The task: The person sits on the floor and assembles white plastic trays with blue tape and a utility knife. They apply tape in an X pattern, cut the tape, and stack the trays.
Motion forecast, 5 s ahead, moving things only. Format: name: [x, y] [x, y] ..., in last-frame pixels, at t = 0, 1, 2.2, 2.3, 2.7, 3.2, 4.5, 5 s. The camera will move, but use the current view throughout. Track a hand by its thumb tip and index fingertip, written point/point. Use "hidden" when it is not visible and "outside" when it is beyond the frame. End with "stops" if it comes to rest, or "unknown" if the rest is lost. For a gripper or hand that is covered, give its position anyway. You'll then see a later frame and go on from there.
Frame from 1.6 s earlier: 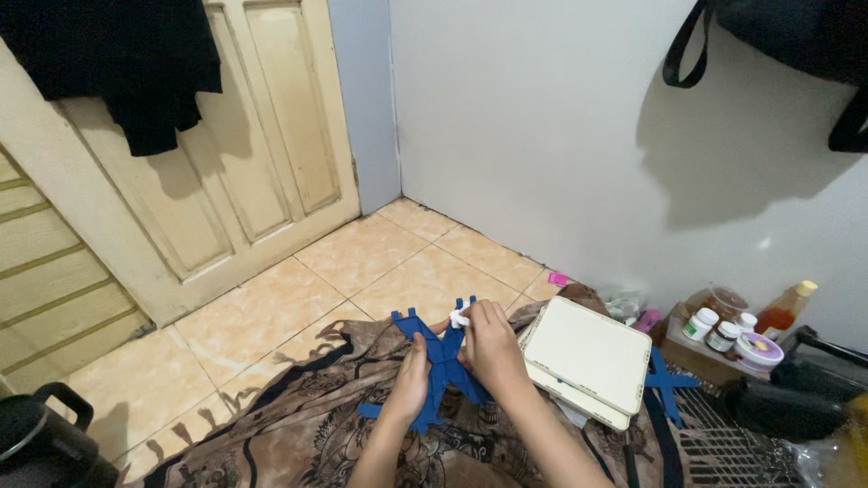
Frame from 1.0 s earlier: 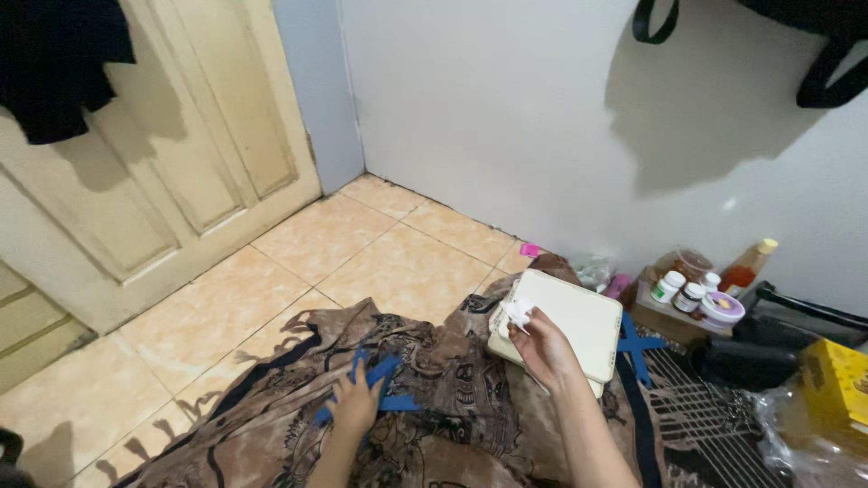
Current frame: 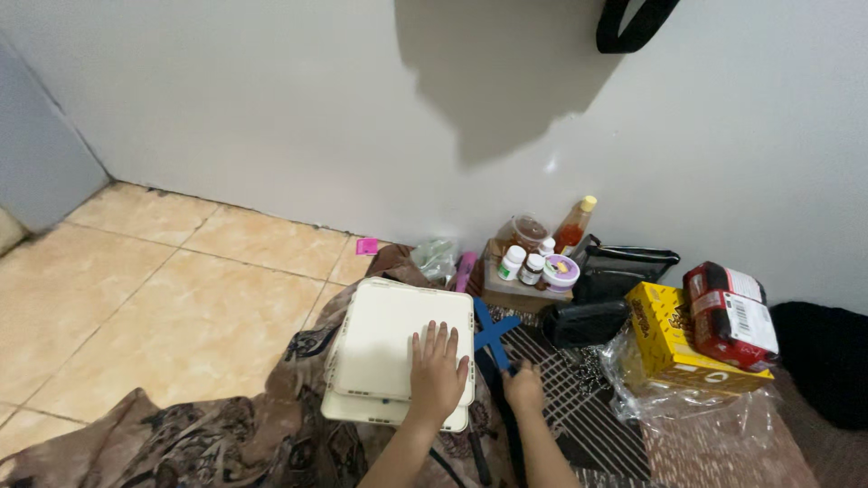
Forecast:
blue X-shaped plastic brace: [491, 333] [432, 309] outside outside outside outside outside outside
left hand: [466, 357]/[454, 326] [393, 353]/[371, 326] outside outside outside outside outside/[72, 481] outside
right hand: [503, 370]/[520, 361] [444, 354]/[423, 350] outside outside outside outside outside outside

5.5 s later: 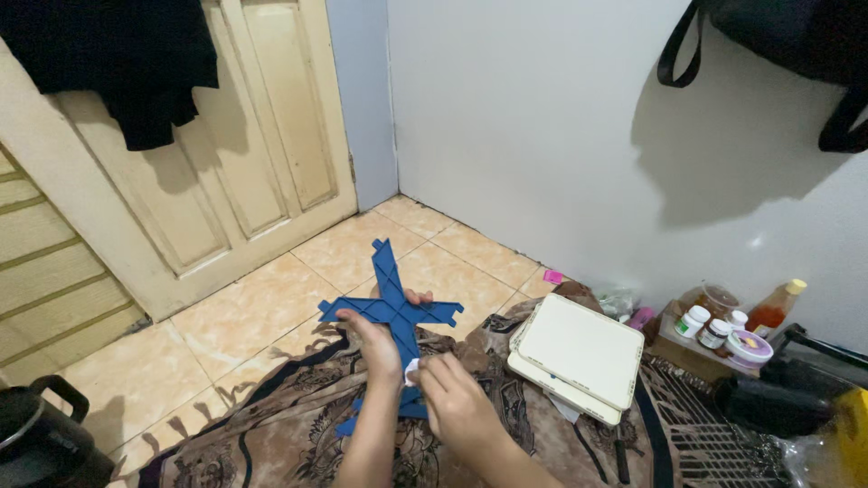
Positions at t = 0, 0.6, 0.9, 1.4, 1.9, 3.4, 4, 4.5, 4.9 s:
blue X-shaped plastic brace: [396, 312] [378, 370] [368, 387] [377, 387] [378, 399] stops
white square plastic tray: [580, 351] [580, 351] [580, 351] [580, 351] [580, 351] [321, 273] [251, 322] [218, 328] [400, 294]
crumpled white tissue: [412, 371] [413, 397] [404, 417] hidden hidden hidden [477, 283] [526, 315] [489, 296]
left hand: [336, 309]/[404, 286] [368, 331]/[352, 334] [354, 373]/[341, 383] [398, 368]/[386, 360] [545, 362]/[524, 348] [286, 361]/[257, 299] [253, 347]/[249, 339] [228, 358]/[225, 352] [375, 337]/[382, 322]
right hand: [425, 389]/[413, 372] [406, 376]/[402, 371] [384, 400]/[385, 405] [475, 381]/[471, 380] [627, 387]/[639, 402] [391, 298]/[388, 299] [475, 287]/[470, 268] [520, 319]/[534, 311] [495, 308]/[499, 286]

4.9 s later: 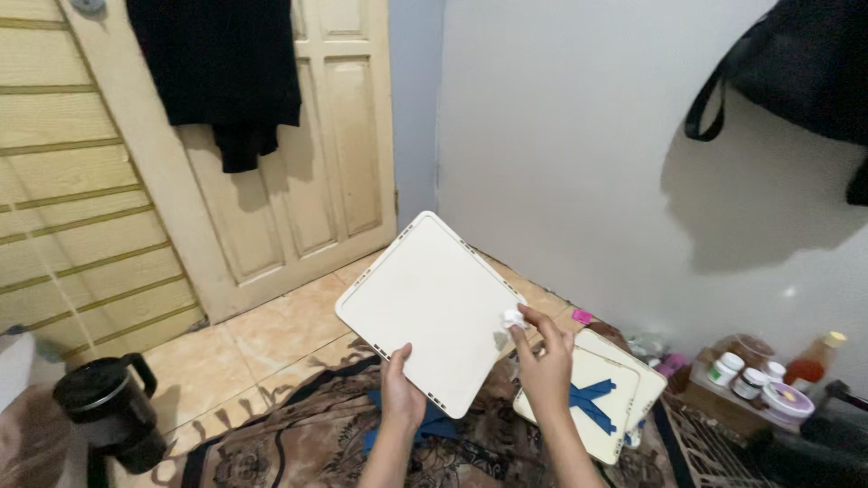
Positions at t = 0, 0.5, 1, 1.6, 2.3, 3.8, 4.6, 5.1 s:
white square plastic tray: [430, 312] [484, 320] [490, 328] [501, 351] [521, 362] [457, 322] [498, 368] [432, 346]
crumpled white tissue: [513, 319] [560, 324] [554, 318] [516, 328] [449, 337] hidden [473, 343] [560, 344]
left hand: [404, 348]/[411, 335] [462, 353]/[470, 337] [462, 364]/[459, 348] [460, 379]/[467, 362] [475, 393]/[477, 372] [430, 365]/[430, 339] [462, 406]/[469, 381] [412, 380]/[415, 364]
right hand: [518, 330]/[523, 311] [556, 331]/[558, 321] [544, 339]/[546, 330] [518, 343]/[509, 324] [466, 348]/[456, 325] [495, 430]/[482, 416] [490, 350]/[489, 344] [572, 350]/[566, 340]

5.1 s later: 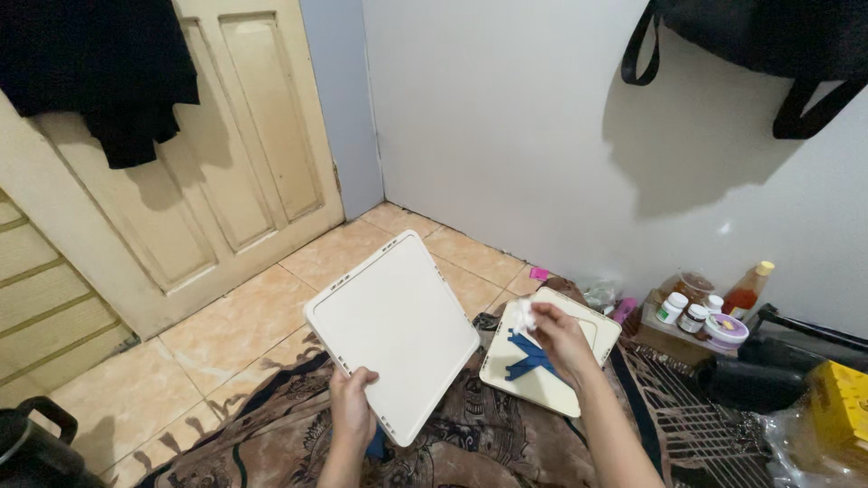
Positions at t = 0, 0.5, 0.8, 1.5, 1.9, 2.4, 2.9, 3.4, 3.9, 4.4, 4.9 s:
white square plastic tray: [393, 335] [376, 351] [374, 340] [372, 337] [365, 326] [369, 314] [418, 317] [466, 355] [466, 351] [457, 362] [486, 346]
crumpled white tissue: [523, 316] hidden hidden hidden hidden [517, 359] [388, 392] [441, 297] [371, 331] [505, 279] [559, 374]
left hand: [373, 374]/[376, 357] [339, 388]/[340, 366] [322, 372]/[334, 361] [324, 364]/[347, 349] [303, 364]/[327, 341] [295, 354]/[329, 329] [342, 350]/[375, 336] [403, 358]/[426, 351] [431, 379]/[431, 354] [426, 388]/[428, 369] [470, 379]/[469, 363]
right hand: [536, 321]/[530, 311] [463, 352]/[449, 358] [454, 355]/[451, 345] [500, 394]/[490, 360] [526, 445]/[526, 417] [523, 370]/[527, 365] [400, 404]/[389, 385] [445, 303]/[446, 299] [385, 338]/[382, 325] [505, 289]/[509, 282] [553, 379]/[556, 376]

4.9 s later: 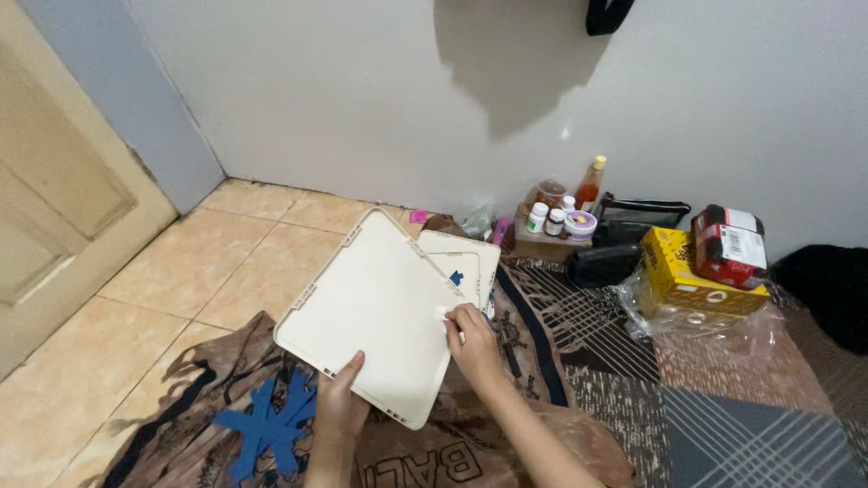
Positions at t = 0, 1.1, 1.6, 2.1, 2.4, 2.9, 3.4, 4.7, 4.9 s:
blue X-shaped plastic brace: [258, 426] [258, 426] [258, 426] [258, 426] [270, 425] [386, 296] [503, 269] [429, 264] [397, 280]
white square plastic tray: [373, 316] [291, 286] [86, 382] outside [25, 480] [306, 351] [381, 351] [397, 405] [402, 399]
crumpled white tissue: [449, 320] hidden [396, 377] [414, 368] [414, 368] hidden hidden hidden hidden
left hand: [364, 356]/[361, 338] [272, 335]/[266, 314] [101, 433]/[99, 426] outside outside [291, 413]/[311, 364] [371, 399]/[407, 362] [320, 341]/[321, 331] [319, 336]/[319, 326]
right hand: [446, 325]/[448, 322] [358, 372]/[349, 374] [395, 365]/[396, 356] [298, 439]/[300, 403] [313, 411]/[323, 400] [398, 308]/[396, 334] [456, 307]/[473, 307] [435, 293]/[428, 282] [436, 277]/[420, 280]

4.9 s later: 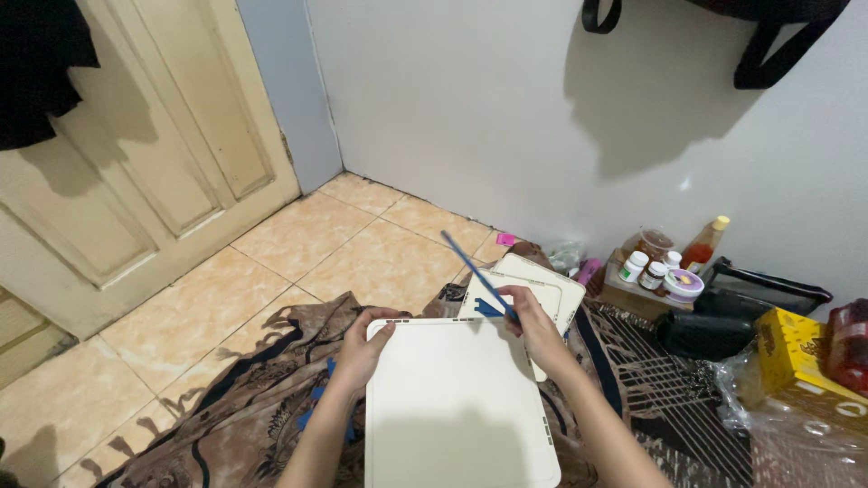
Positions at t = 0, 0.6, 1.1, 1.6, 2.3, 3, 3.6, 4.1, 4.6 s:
blue X-shaped plastic brace: [488, 286] [446, 329] [495, 293] [465, 291] [454, 296] [403, 284] [407, 270] [409, 262] [407, 261]
white square plastic tray: [457, 407] [464, 411] [473, 410] [470, 414] [468, 413] [454, 387] [462, 369] [461, 377] [440, 389]
black-handled utility tool: hidden hidden hidden hidden hidden hidden [600, 341] [418, 291] [384, 298]
left hand: [393, 325]/[395, 315] [404, 332]/[405, 316] [394, 330]/[405, 327] [394, 328]/[409, 330] [393, 327]/[409, 323] [377, 325]/[379, 320] [373, 312]/[378, 307] [370, 311]/[373, 305] [364, 315]/[356, 303]
right hand: [517, 295]/[499, 295] [458, 363]/[484, 324] [467, 307]/[476, 294] [446, 311]/[459, 322] [434, 314]/[436, 314] [579, 345]/[588, 348] [602, 341]/[610, 339] [439, 303]/[442, 287] [398, 303]/[394, 290]

